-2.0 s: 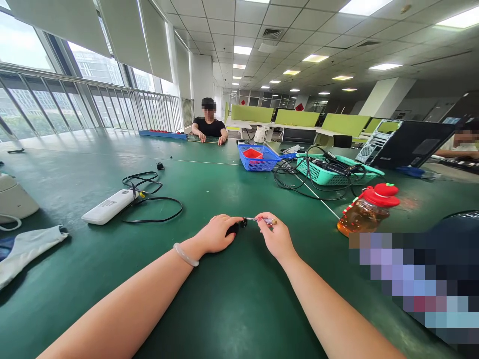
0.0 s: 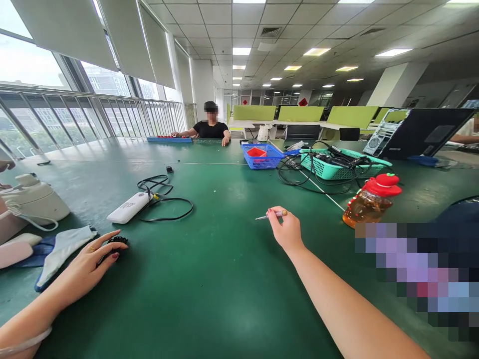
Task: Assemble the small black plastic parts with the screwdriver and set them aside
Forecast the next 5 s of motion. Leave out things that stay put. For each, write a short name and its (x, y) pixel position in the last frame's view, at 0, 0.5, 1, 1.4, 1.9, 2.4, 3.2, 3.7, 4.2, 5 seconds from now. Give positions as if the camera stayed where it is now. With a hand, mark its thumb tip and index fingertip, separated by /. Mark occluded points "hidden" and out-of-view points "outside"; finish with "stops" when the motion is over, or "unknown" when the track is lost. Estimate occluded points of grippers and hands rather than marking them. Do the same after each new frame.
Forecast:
black plastic housing: (117, 242) (116, 247) (113, 245) (117, 244) (116, 246) (116, 246) (108, 255) (91, 249) (118, 248) (115, 252)
left hand: (118, 252)/(127, 247) (117, 253)/(122, 246) (103, 240)/(109, 230) (114, 238)/(117, 230) (114, 238)/(113, 229) (113, 238)/(114, 233) (107, 263)/(112, 248) (108, 240)/(101, 239) (135, 241)/(119, 240) (125, 251)/(122, 235)

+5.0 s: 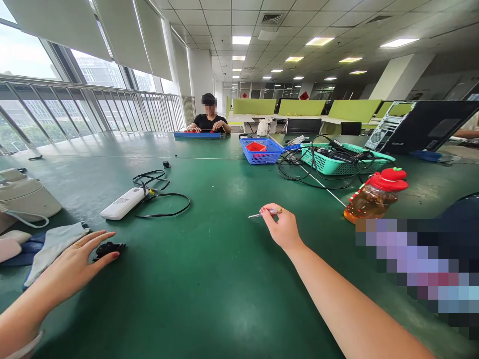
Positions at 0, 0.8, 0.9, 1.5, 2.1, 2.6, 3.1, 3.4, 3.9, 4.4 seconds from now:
small clear-handled screwdriver: (266, 212) (268, 210) (266, 211) (256, 229) (255, 229) (255, 229) (265, 214) (266, 213) (265, 217) (259, 228)
black plastic housing: (109, 250) (246, 220) (242, 216) stops
left hand: (119, 249)/(116, 232) (245, 222)/(246, 217) (242, 221)/(243, 212) stops
right hand: (264, 208)/(261, 215) (264, 208)/(260, 211) (263, 211)/(258, 215) (253, 227)/(249, 233) (252, 229)/(247, 232) (254, 228)/(249, 233) (265, 209)/(259, 215) (268, 206)/(262, 212) (266, 213)/(260, 220) (255, 228)/(251, 233)

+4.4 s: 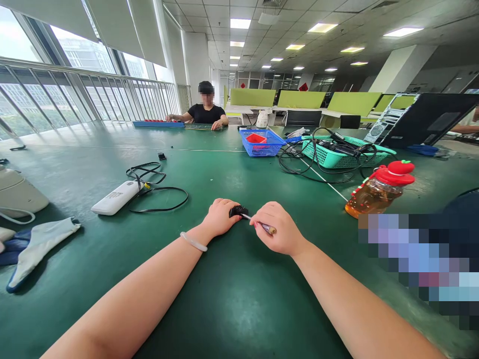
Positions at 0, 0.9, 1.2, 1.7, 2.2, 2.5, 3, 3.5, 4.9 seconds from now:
small clear-handled screwdriver: (260, 223) (257, 227) (256, 227) (262, 216) (266, 211) (266, 211) (258, 220) (264, 212) (288, 207)
black plastic housing: (238, 211) (238, 211) (238, 211) (238, 211) (238, 212) (239, 213) (238, 214) (239, 215) (245, 220)
small black plastic insert: hidden hidden hidden (246, 206) (256, 204) stops
left hand: (240, 216)/(240, 208) (239, 216)/(240, 208) (239, 216)/(240, 208) (240, 217)/(239, 207) (241, 218)/(240, 208) (242, 219)/(240, 209) (243, 223)/(241, 210) (244, 222)/(241, 211) (267, 232)/(263, 221)
right hand: (257, 223)/(252, 228) (253, 226)/(249, 232) (252, 225)/(248, 230) (258, 215)/(253, 219) (263, 208)/(258, 214) (265, 206)/(258, 213) (254, 216)/(250, 225) (262, 207)/(256, 215) (293, 194)/(285, 208)

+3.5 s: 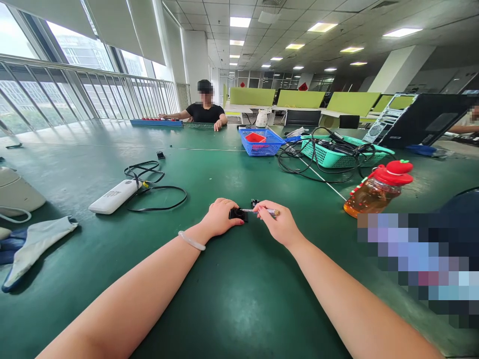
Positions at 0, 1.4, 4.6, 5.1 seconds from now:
small clear-handled screwdriver: (262, 211) (287, 206) (273, 210) (274, 210)
black plastic housing: (237, 214) (244, 219) hidden (82, 251)
left hand: (242, 221)/(240, 211) (265, 231)/(261, 220) unknown
right hand: (260, 206)/(255, 214) (292, 193)/(283, 207) (276, 198)/(269, 212) (276, 197)/(270, 212)

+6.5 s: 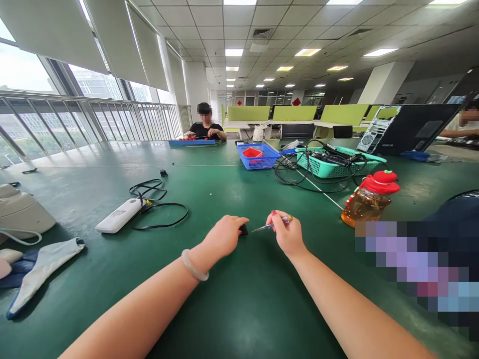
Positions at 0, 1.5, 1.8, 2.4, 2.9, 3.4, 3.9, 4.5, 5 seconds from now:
small clear-handled screwdriver: (272, 223) (251, 251) (258, 244) (262, 231) (268, 222) stops
left hand: (239, 231)/(249, 223) (239, 232)/(247, 221) (240, 232)/(247, 220) (241, 232)/(245, 221) (241, 232)/(246, 224) (241, 232)/(246, 224) (241, 232)/(246, 224) (241, 232)/(245, 212) (242, 236)/(246, 214)
right hand: (272, 212)/(268, 228) (240, 246)/(246, 251) (246, 237)/(249, 246) (254, 224)/(256, 237) (267, 207)/(265, 225) (271, 205)/(268, 221) (266, 208)/(265, 227) (262, 214)/(260, 226) (262, 212)/(264, 228)

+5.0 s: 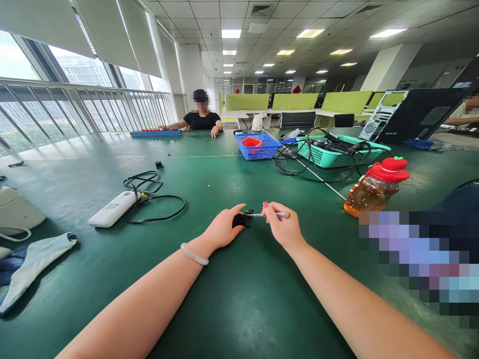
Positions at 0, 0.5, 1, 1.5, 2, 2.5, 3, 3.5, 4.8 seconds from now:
small clear-handled screwdriver: (269, 214) (267, 218) (269, 220) (278, 210) (271, 210) (277, 212) (274, 215) (317, 332) (260, 257)
black plastic housing: (240, 219) (240, 220) (241, 223) (242, 223) (242, 219) (239, 225) (242, 260) (109, 267) hidden
left hand: (242, 227)/(246, 205) (242, 228)/(247, 206) (245, 232)/(251, 209) (236, 215)/(243, 202) (242, 220)/(244, 212) (248, 228)/(248, 214) (253, 270)/(253, 263) (127, 264)/(129, 261) unknown
right hand: (263, 203)/(264, 219) (259, 206)/(263, 225) (260, 210)/(261, 227) (277, 197)/(272, 214) (267, 199)/(264, 212) (276, 196)/(271, 215) (274, 198)/(270, 219) unknown

